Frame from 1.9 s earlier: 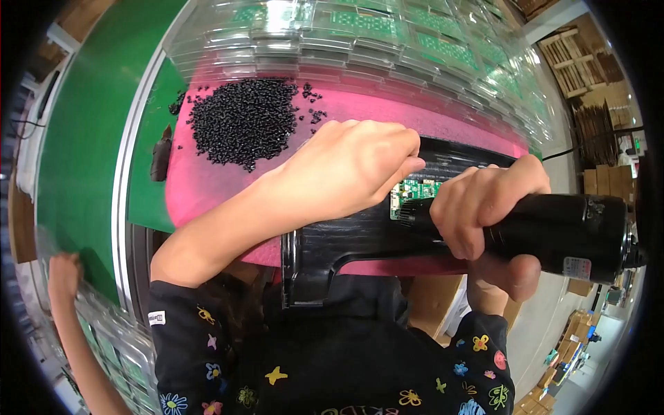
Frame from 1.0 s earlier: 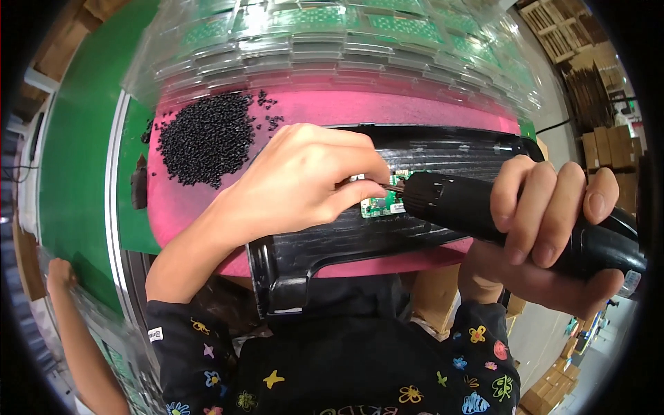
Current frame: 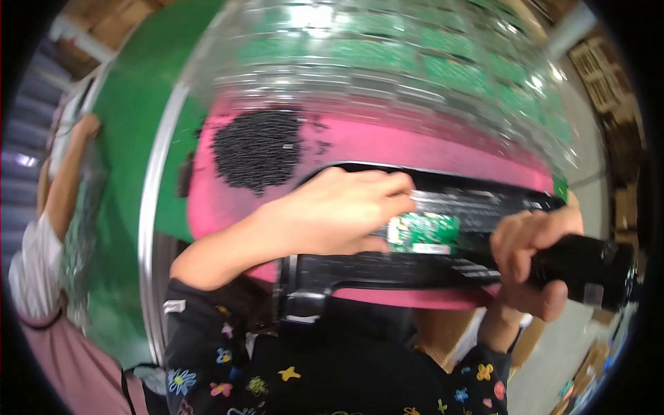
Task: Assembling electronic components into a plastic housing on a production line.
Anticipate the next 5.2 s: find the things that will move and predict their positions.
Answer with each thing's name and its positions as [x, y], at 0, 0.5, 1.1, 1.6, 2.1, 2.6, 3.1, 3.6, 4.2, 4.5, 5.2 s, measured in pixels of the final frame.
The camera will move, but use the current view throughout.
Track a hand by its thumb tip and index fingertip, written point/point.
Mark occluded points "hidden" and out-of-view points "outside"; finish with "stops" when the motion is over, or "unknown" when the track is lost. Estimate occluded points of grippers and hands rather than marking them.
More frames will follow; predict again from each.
black electric screwdriver: [545, 259] [544, 244] [556, 188] [511, 142] [511, 142] [511, 142] [511, 142] [511, 142] [511, 142] [511, 142] hidden
black plastic housing with circuit board: [415, 233] [415, 233] [415, 233] [440, 236] [334, 19] [159, 55] [157, 54] [148, 71] hidden hidden hidden
clear plastic bag of screws: hidden hidden hidden hidden hidden hidden hidden hidden [238, 279] [238, 279] [258, 279]
left hand: [377, 242]/[407, 205] [394, 246]/[417, 206] [399, 247]/[423, 209] [373, 173]/[367, 157] [123, 148]/[94, 123] [125, 100]/[126, 102] [137, 63]/[142, 68] [150, 76]/[133, 84] [156, 292]/[165, 271] [278, 295]/[274, 290] [273, 291]/[273, 292]
right hand: [557, 301]/[546, 229] [555, 276]/[546, 215] [590, 168]/[575, 156] [572, 295]/[534, 324] [535, 280]/[509, 292] [518, 246]/[495, 266] [514, 245]/[493, 263] [515, 245]/[494, 261] [528, 230]/[509, 248] [537, 228]/[510, 250] [533, 207]/[515, 225]

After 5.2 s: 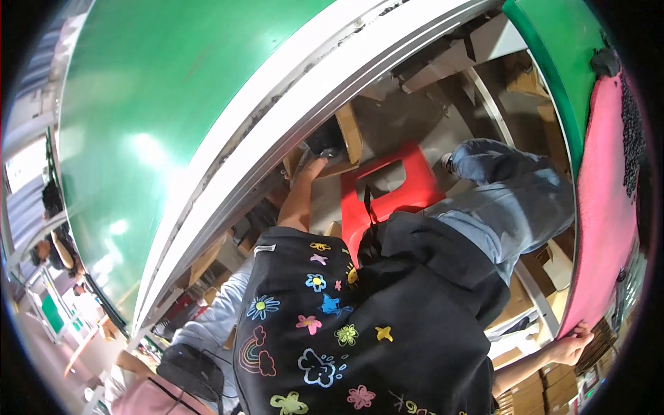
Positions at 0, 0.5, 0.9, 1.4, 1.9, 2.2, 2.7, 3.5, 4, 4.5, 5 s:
clear plastic bag of screws: [324, 143] [323, 145] [331, 145] [330, 147] [340, 146] [340, 148] [335, 140] [343, 156] [335, 163] [335, 163] hidden
left hand: [329, 165]/[322, 162] [331, 173]/[332, 175] [350, 188]/[351, 193] [360, 177]/[357, 176] [328, 137]/[287, 131] [324, 149]/[330, 139] [364, 158]/[342, 158] [329, 166]/[323, 164] [286, 143]/[281, 137] [330, 132]/[327, 124] [369, 185]/[385, 181]
right hand: [591, 334]/[578, 330] [591, 332]/[582, 324] [592, 329]/[578, 326] [591, 327]/[578, 323] [587, 333]/[579, 322] [587, 329]/[580, 318] [587, 333]/[576, 325] [581, 337]/[572, 330] [588, 326]/[570, 318] [582, 340]/[566, 331] [592, 335]/[578, 324]

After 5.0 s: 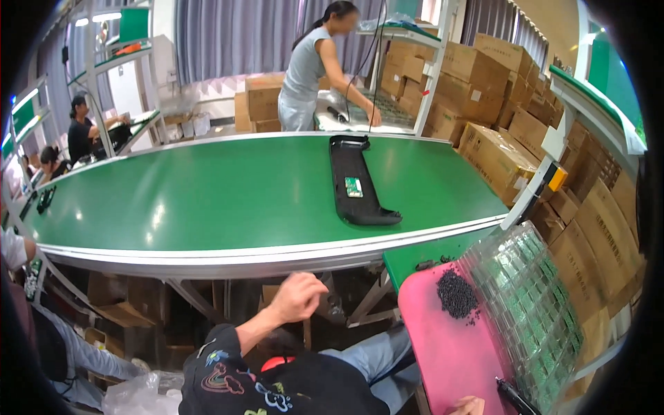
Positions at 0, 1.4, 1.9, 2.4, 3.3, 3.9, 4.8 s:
left hand: [317, 292]/[324, 289] [272, 252]/[270, 235] [268, 248]/[266, 234] [271, 250]/[271, 238] [270, 250]/[270, 237] [269, 245]/[269, 234] [272, 244]/[269, 228]
right hand: [476, 400]/[459, 407] [449, 38]/[452, 32] [438, 50]/[440, 48] [418, 88]/[426, 83] [434, 111]/[427, 103] [418, 337]/[402, 321] [392, 198]/[389, 191]

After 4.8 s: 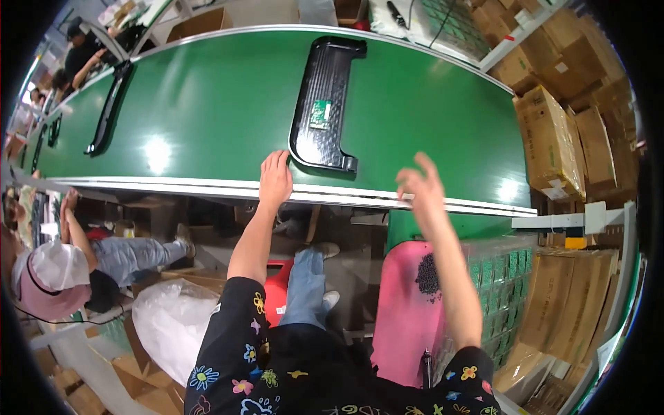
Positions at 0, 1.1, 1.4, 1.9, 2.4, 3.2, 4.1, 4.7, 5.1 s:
blue cloth: hidden [226, 0] [226, 0] [356, 74] [451, 306] [405, 355] [410, 332] [410, 336] [416, 340]
left hand: [286, 167]/[285, 152] [288, 174]/[285, 161] [286, 179]/[281, 165] [267, 173]/[264, 164] [404, 277]/[413, 280] [409, 365]/[431, 354] [393, 316]/[405, 292] [405, 311]/[403, 291] [407, 315]/[411, 302]
right hand: [404, 185]/[410, 163] [328, 49]/[347, 11] [306, 48]/[318, 12] [416, 66]/[418, 50] [420, 313]/[455, 285] [411, 359]/[404, 353] [414, 346]/[415, 340] [408, 345]/[428, 343] [406, 325]/[412, 322]

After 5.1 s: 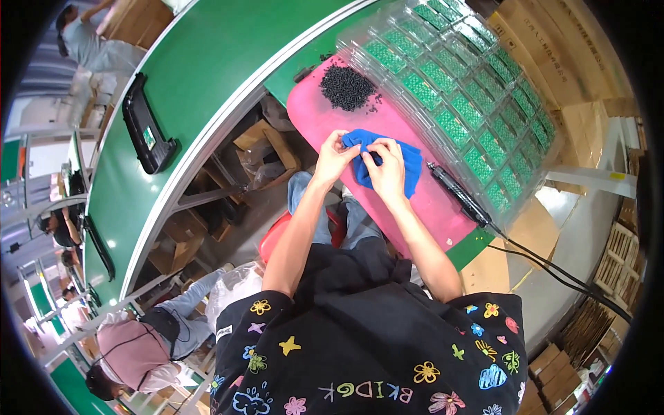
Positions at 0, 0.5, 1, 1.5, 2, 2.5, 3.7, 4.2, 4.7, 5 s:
blue cloth: [384, 163] [369, 163] [377, 149] [364, 166] [381, 149] stops
clear plastic bag of screws: [261, 164] [261, 164] [261, 164] [261, 164] [261, 164] [261, 164] [290, 175] [298, 183] stops
open cardboard box: [265, 156] [265, 156] [265, 156] [265, 156] [265, 156] [265, 156] [283, 164] stops
left hand: [360, 147]/[353, 133] [331, 135]/[337, 113] [376, 130]/[364, 124] [357, 95]/[348, 81] [351, 119]/[345, 89] [281, 211]/[282, 208] [293, 187]/[291, 189] [295, 170]/[294, 171] [292, 173]/[295, 172] [295, 171]/[302, 173]
right hand: [363, 157]/[369, 150] [473, 171]/[461, 171] [360, 169]/[377, 163] [452, 171]/[450, 171] [400, 174]/[427, 174] [383, 201]/[391, 204] [309, 197]/[312, 199] [300, 174]/[301, 169] [296, 170]/[301, 169] [305, 170]/[306, 173]

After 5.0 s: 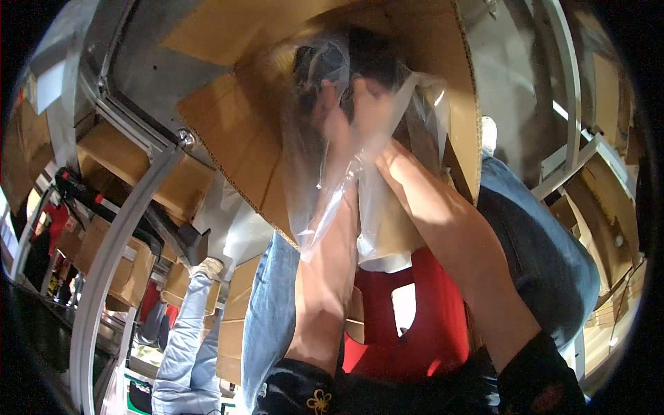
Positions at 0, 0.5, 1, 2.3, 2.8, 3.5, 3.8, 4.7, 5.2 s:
clear plastic bag of screws: [348, 109] [357, 114] [359, 135] [359, 135] [359, 135] [359, 135] [359, 135] hidden hidden
handful of black screws: hidden [349, 109] [336, 143] [362, 252] hidden hidden hidden hidden hidden
left hand: [328, 85]/[345, 85] [306, 94]/[337, 89] [298, 117]/[327, 113] [309, 222]/[339, 230] unknown
right hand: [358, 81]/[358, 85] [358, 88]/[348, 91] [361, 106]/[348, 116] [391, 214]/[372, 239] unknown

